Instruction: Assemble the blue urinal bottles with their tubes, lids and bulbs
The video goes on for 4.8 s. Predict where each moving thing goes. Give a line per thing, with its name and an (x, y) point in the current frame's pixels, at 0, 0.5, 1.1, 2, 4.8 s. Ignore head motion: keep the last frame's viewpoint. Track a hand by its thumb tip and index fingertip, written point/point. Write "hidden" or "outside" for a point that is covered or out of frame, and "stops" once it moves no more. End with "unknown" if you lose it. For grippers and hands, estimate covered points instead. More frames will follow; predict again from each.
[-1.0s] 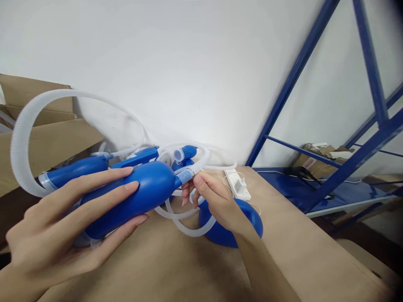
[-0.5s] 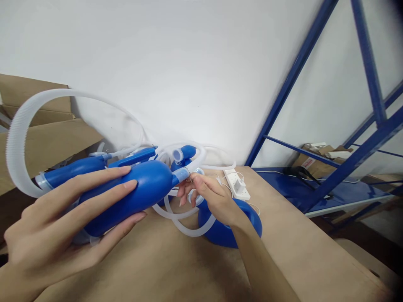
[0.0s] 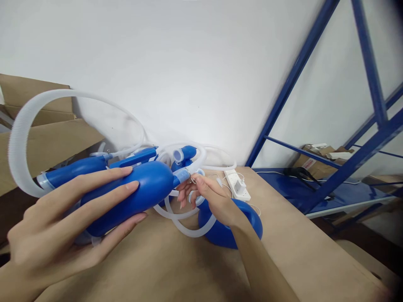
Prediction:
left hand: (129, 206)/(132, 184) (133, 207)/(138, 185) stops
right hand: (194, 174)/(175, 192) (191, 178)/(186, 201) (184, 176)/(186, 195) (177, 181)/(186, 198) unknown

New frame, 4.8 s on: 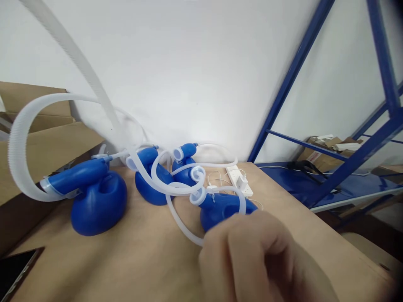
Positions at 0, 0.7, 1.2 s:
blue urinal bottle with handle: (228, 211) (226, 248) (189, 247)

